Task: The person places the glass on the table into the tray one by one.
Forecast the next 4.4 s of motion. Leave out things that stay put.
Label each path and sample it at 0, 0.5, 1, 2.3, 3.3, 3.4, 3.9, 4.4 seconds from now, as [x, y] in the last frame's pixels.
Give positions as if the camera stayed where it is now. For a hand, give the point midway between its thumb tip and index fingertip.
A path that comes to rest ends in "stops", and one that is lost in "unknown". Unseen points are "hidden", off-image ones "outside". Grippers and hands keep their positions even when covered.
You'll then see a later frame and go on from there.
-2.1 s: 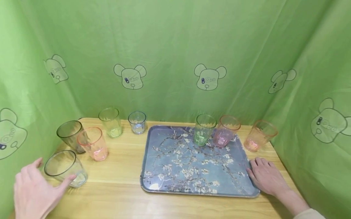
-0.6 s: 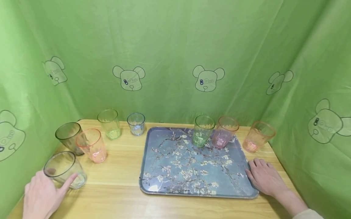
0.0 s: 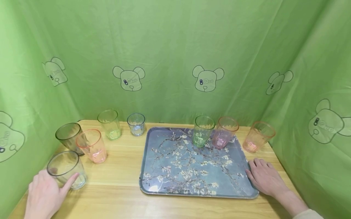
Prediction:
tall clear blue glass: [67, 170] [71, 170] [77, 168] [107, 157] [124, 154] [125, 154] [133, 152] [142, 150]
left hand: [77, 174] [79, 176] [85, 173] [113, 161] [130, 157] [131, 158] [139, 155] [147, 152]

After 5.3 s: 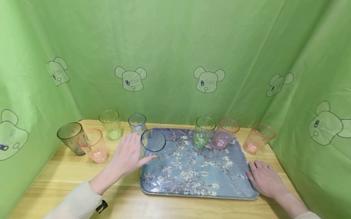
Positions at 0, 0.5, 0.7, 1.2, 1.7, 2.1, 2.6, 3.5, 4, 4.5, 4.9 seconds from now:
tall clear blue glass: [152, 145] [160, 141] [161, 139] [167, 135] [173, 134] [177, 132] [180, 130] [183, 130] stops
left hand: [157, 150] [164, 145] [166, 142] [172, 135] [178, 137] [183, 133] [185, 131] [188, 130] [189, 128] [189, 129] [185, 127]

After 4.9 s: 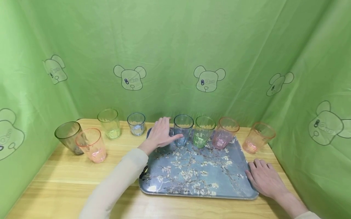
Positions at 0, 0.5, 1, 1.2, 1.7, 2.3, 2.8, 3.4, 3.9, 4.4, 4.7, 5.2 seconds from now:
left hand: [185, 126] [177, 124] [165, 123] [162, 125] [156, 132] [135, 134] [114, 137] [95, 146] [96, 151] [98, 152] [100, 153] [100, 150]

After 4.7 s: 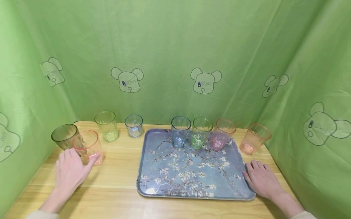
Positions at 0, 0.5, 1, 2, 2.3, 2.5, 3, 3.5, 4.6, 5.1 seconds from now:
clear pink glass: [89, 148] [89, 147] [90, 146] [101, 144] [106, 143] [109, 142] [118, 140] [129, 139] [141, 135] [147, 132]
left hand: [97, 155] [97, 152] [100, 153] [109, 150] [112, 147] [115, 146] [125, 145] [135, 142] [147, 137] [153, 136]

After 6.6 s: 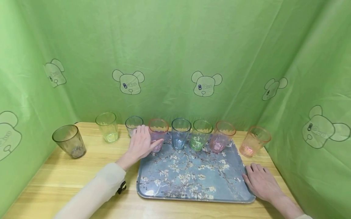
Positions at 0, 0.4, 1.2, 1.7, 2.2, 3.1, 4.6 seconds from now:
left hand: [164, 136] [165, 136] [164, 135] [164, 134] [165, 135] [157, 135] [91, 148]

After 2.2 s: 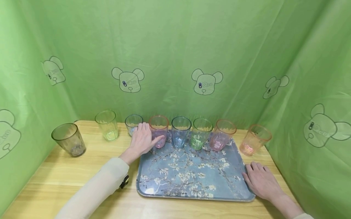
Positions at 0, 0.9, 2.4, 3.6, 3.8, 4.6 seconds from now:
left hand: [165, 133] [156, 133] [90, 147] [80, 145] [80, 145] [81, 140]

